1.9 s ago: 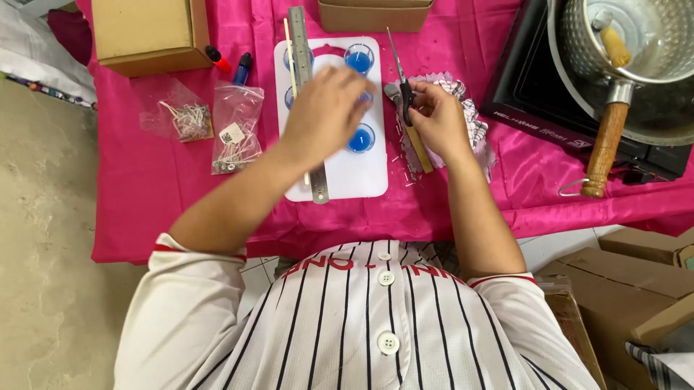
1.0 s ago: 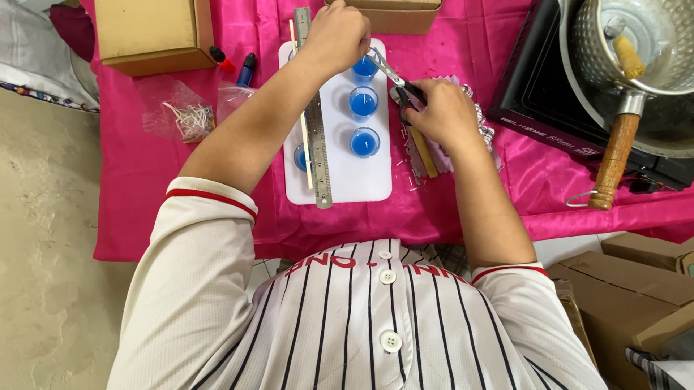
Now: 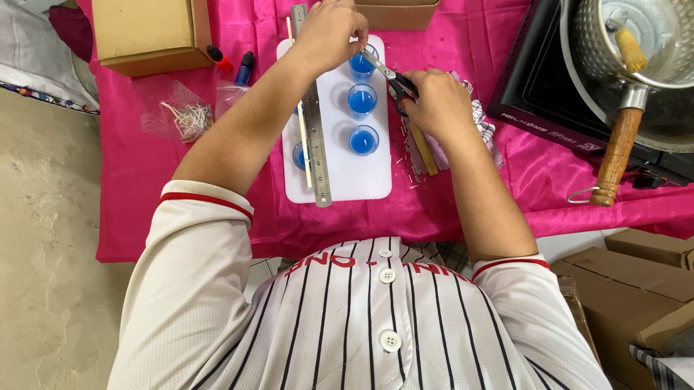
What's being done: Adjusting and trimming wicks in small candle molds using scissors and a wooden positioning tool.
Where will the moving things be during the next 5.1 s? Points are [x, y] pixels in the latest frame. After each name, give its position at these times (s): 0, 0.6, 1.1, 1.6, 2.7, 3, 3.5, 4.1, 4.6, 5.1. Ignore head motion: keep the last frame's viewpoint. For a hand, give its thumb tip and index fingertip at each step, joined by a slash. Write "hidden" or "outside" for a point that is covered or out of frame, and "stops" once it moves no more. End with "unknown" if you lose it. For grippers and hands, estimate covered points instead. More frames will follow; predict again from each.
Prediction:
right hand: [406, 101]/[404, 83] [409, 96]/[405, 72] stops

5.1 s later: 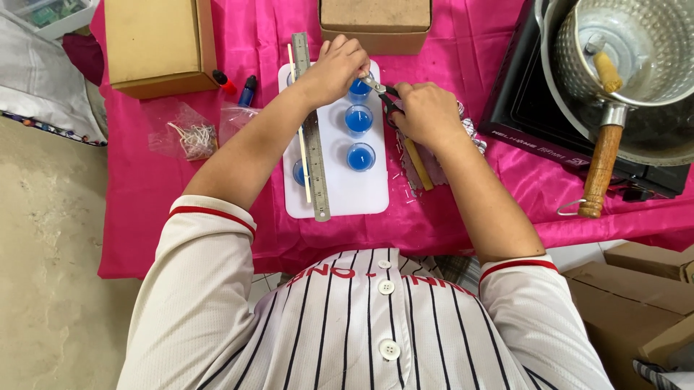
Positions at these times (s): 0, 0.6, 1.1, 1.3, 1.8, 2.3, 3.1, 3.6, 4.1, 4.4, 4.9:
black-handled scissors: [381, 90] [381, 89] [381, 90] [384, 89] [424, 90] [421, 108] [405, 121] [399, 137] [387, 127] [382, 125] [379, 123]
left hand: [354, 69]/[361, 75] [355, 69]/[362, 73] [354, 68]/[362, 75] [357, 63]/[363, 70] [385, 86]/[380, 82] [389, 100]/[378, 94] [351, 110]/[351, 100] [356, 107]/[356, 108] [358, 104]/[358, 107] [354, 105]/[357, 103] [345, 103]/[356, 101]
right hand: [397, 113]/[400, 91] [396, 112]/[400, 92] [398, 110]/[403, 96] [402, 111]/[408, 95] [425, 120]/[436, 98] [421, 138]/[424, 127] [411, 154]/[414, 128] [409, 167]/[413, 133] [405, 153]/[401, 121] [398, 148]/[396, 118] [395, 147]/[391, 117]

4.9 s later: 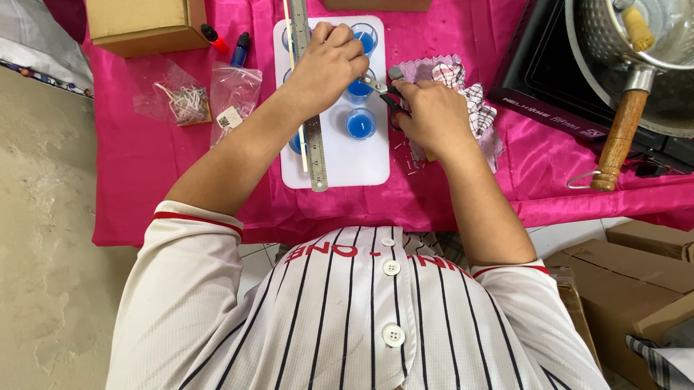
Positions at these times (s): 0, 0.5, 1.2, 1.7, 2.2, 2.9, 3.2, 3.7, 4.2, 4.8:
black-handled scissors: [382, 89] [381, 89] [382, 90] [386, 88] [427, 84] [410, 111] [404, 121] [405, 133] [408, 139] [390, 132]
left hand: [346, 66]/[358, 64] [351, 66]/[357, 66] [346, 64]/[357, 64] [361, 61]/[360, 63] [391, 96]/[385, 92] [366, 114]/[368, 102] [356, 124]/[357, 113] [361, 123]/[360, 122] stops
right hand: [399, 115]/[396, 82] [398, 115]/[397, 83] [400, 115]/[400, 85] [407, 114]/[404, 90] [433, 117]/[437, 93] [411, 141]/[417, 116] [411, 152]/[411, 127] [412, 166]/[416, 137] [430, 166]/[427, 134] [418, 152]/[406, 125]

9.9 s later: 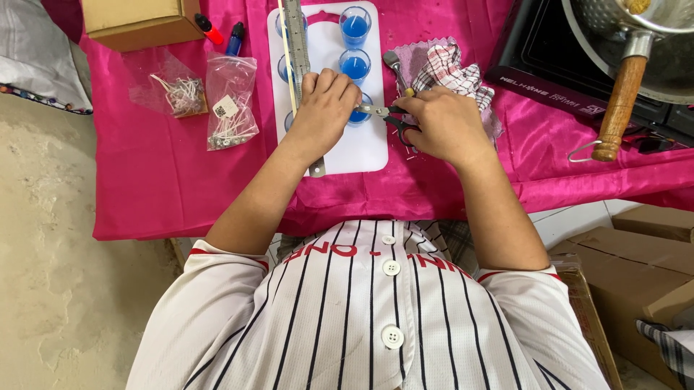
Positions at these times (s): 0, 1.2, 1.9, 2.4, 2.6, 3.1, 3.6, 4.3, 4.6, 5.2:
black-handled scissors: [383, 112] [437, 87] [415, 96] [396, 95] [397, 94] [393, 91] [410, 81] [387, 74] [344, 104] [327, 107]
left hand: [349, 97]/[353, 96] [384, 107]/[380, 105] [354, 111]/[358, 93] [350, 126]/[351, 98] [349, 123]/[351, 98] [353, 125]/[349, 97] [348, 123]/[344, 96] [287, 114]/[287, 100] [291, 132]/[287, 114] [295, 139]/[294, 118]
right hand: [410, 130]/[399, 102] [434, 119]/[444, 95] [397, 122]/[408, 96] [374, 120]/[387, 93] [373, 121]/[386, 93] [368, 119]/[381, 88] [386, 108]/[398, 81] [369, 106]/[381, 74] [330, 137]/[333, 105] [317, 136]/[320, 110]

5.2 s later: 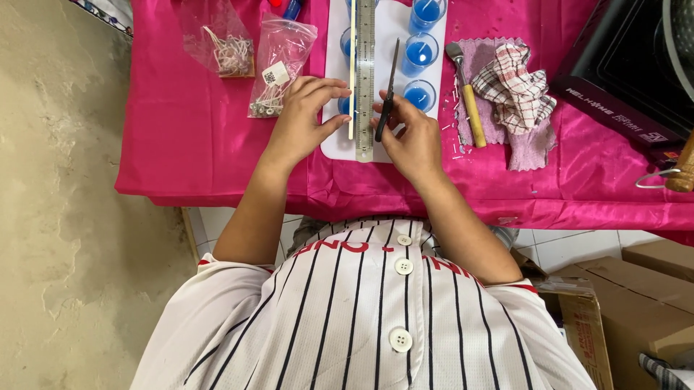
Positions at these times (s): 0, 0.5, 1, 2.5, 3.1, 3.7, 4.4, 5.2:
black-handled scissors: [389, 92] [390, 89] [408, 82] [386, 93] stops
left hand: [346, 120]/[351, 98] [351, 123]/[355, 102] [355, 106]/[353, 103] [357, 98]/[357, 90] [356, 95]/[355, 93] [356, 97]/[355, 93] [354, 95]/[353, 93] [351, 89]/[353, 93]
right hand: [371, 121]/[381, 94] [374, 118]/[384, 91] [427, 113]/[417, 83] [418, 106]/[396, 77] stops

